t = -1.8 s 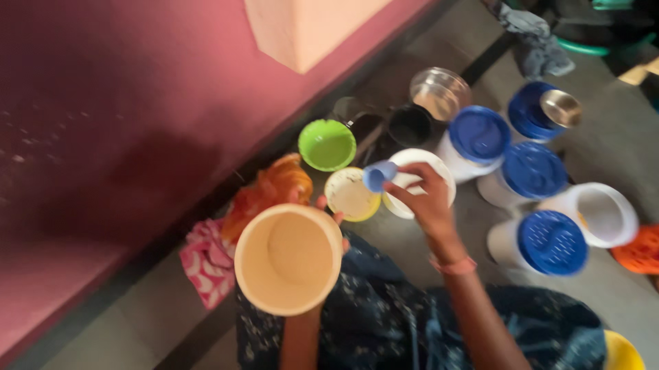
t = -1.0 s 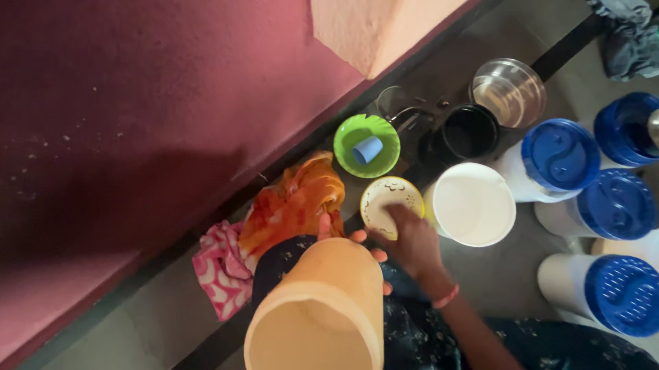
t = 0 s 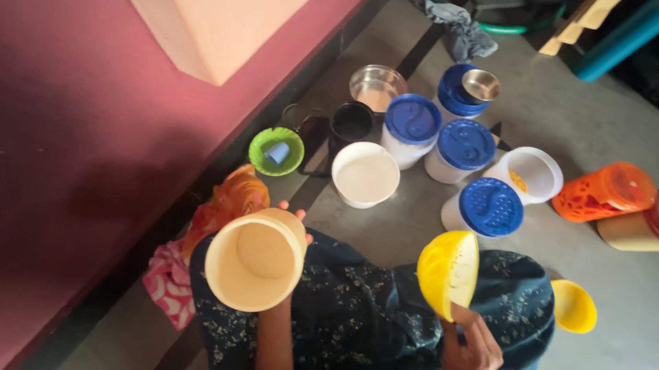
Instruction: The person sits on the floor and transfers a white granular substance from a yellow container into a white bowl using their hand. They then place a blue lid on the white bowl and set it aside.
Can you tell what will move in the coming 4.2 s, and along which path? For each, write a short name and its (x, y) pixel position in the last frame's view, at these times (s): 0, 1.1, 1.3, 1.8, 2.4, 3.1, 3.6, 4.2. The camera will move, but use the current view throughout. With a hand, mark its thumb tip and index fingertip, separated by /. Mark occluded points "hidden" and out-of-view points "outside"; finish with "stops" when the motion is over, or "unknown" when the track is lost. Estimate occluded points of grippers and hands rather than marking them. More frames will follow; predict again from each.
pale yellow plastic jar: (257, 258) (251, 254) (257, 254) (297, 220) (316, 231) (365, 252) (367, 251) (349, 224)
yellow bowl with patterned white interior: (449, 273) (462, 284) (469, 279) (405, 226) (397, 227) stops
left hand: (236, 234)/(258, 198) (232, 229)/(252, 191) (233, 230)/(257, 188) (248, 226)/(272, 202) (266, 213)/(297, 197) (331, 215)/(345, 220) (335, 214)/(348, 222) (309, 209)/(324, 209)
right hand: (443, 313)/(452, 306) (491, 305)/(481, 296) (498, 317)/(488, 306) (402, 255)/(406, 254) (397, 257)/(399, 257) (368, 262)/(363, 246) (359, 262)/(358, 235) (411, 228)/(408, 224)

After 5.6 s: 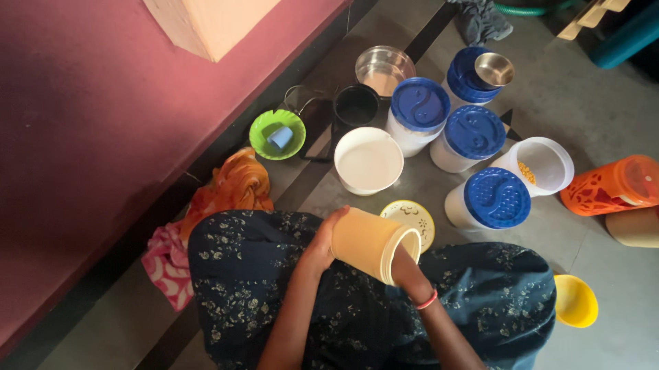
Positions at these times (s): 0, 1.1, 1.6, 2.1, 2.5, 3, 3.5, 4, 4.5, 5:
pale yellow plastic jar: (375, 246) (358, 219) (374, 245) (374, 242) (365, 226) (359, 218) (361, 221) (369, 238) (363, 243) (358, 239)
left hand: (344, 207)/(357, 215) (319, 198)/(333, 200) (345, 206)/(359, 214) (344, 206)/(357, 215) (329, 201)/(344, 205) (320, 199)/(332, 200) (322, 199)/(336, 202) (350, 214)/(353, 203) (381, 236)/(390, 219) (370, 221)/(384, 212)
right hand: (367, 259)/(367, 234) (413, 229)/(409, 223) (377, 254)/(372, 230) (369, 244)/(371, 226) (399, 229)/(395, 227) (410, 229)/(409, 225) (416, 225)/(416, 215) (372, 248)/(369, 232) (362, 249)/(358, 232) (367, 245)/(365, 241)

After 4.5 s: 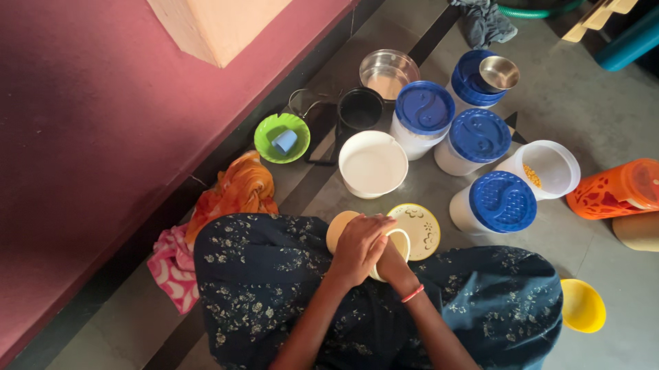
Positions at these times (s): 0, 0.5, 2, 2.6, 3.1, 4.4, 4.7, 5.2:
left hand: (386, 238)/(394, 220) (375, 223)/(389, 213) (373, 214)/(385, 207) (385, 226)/(397, 218) (372, 214)/(385, 209) (362, 210)/(375, 205) (371, 213)/(382, 207) (379, 217)/(390, 213)
right hand: (365, 250)/(362, 233) (371, 246)/(369, 242) (417, 229)/(415, 222) (365, 248)/(363, 231) (373, 242)/(373, 239) (418, 232)/(418, 224) (394, 241)/(390, 236) (364, 245)/(361, 228)

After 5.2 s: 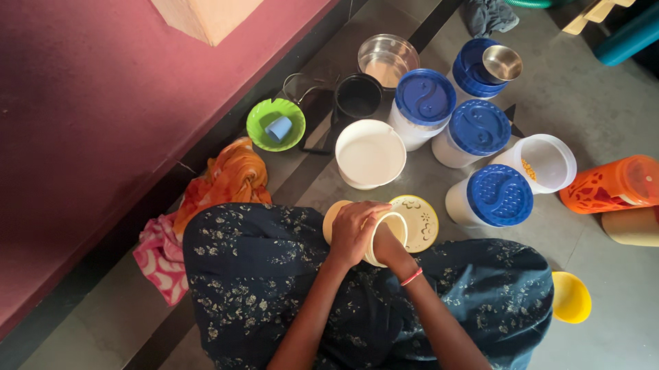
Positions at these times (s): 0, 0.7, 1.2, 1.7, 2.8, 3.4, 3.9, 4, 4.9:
left hand: (378, 212)/(389, 207) (362, 205)/(377, 199) (360, 204)/(373, 197) (361, 204)/(374, 197) (379, 214)/(391, 207) (363, 206)/(376, 198) (361, 205)/(374, 196) (360, 204)/(373, 197) (355, 203)/(368, 196)
right hand: (360, 238)/(357, 220) (368, 234)/(368, 233) (417, 219)/(412, 215) (421, 221)/(417, 214) (359, 238)/(358, 219) (375, 230)/(375, 228) (415, 220)/(413, 218) (414, 222)/(411, 219) (409, 225)/(404, 219)

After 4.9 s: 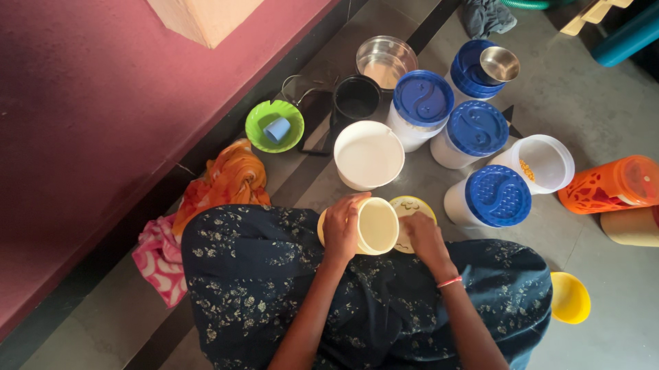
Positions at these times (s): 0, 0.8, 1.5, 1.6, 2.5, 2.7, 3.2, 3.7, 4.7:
right hand: (408, 226)/(403, 220) (404, 225)/(401, 222) (402, 226)/(403, 228) (403, 225)/(403, 225) (404, 228)/(407, 222) (415, 231)/(411, 228) (460, 249)/(445, 243) (487, 263)/(467, 253) (414, 228)/(412, 221)

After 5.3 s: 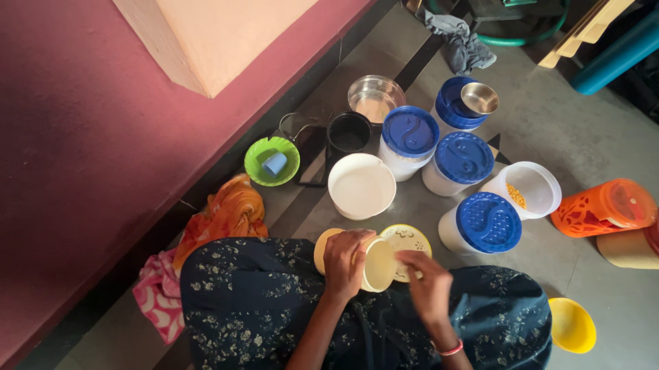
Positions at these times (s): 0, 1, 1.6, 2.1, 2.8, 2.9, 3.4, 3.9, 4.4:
left hand: (365, 243)/(372, 233) (371, 246)/(380, 234) (362, 240)/(370, 225) (362, 237)/(369, 224) (374, 245)/(381, 232) (373, 247)/(382, 233) (378, 248)/(384, 235) (373, 246)/(380, 232) (371, 245)/(379, 232)
right hand: (406, 266)/(399, 254) (355, 267)/(355, 248) (381, 253)/(379, 248) (413, 248)/(410, 244) (403, 255)/(401, 248) (379, 272)/(375, 264) (358, 271)/(354, 258) (368, 259)/(367, 254) (371, 262)/(369, 257)

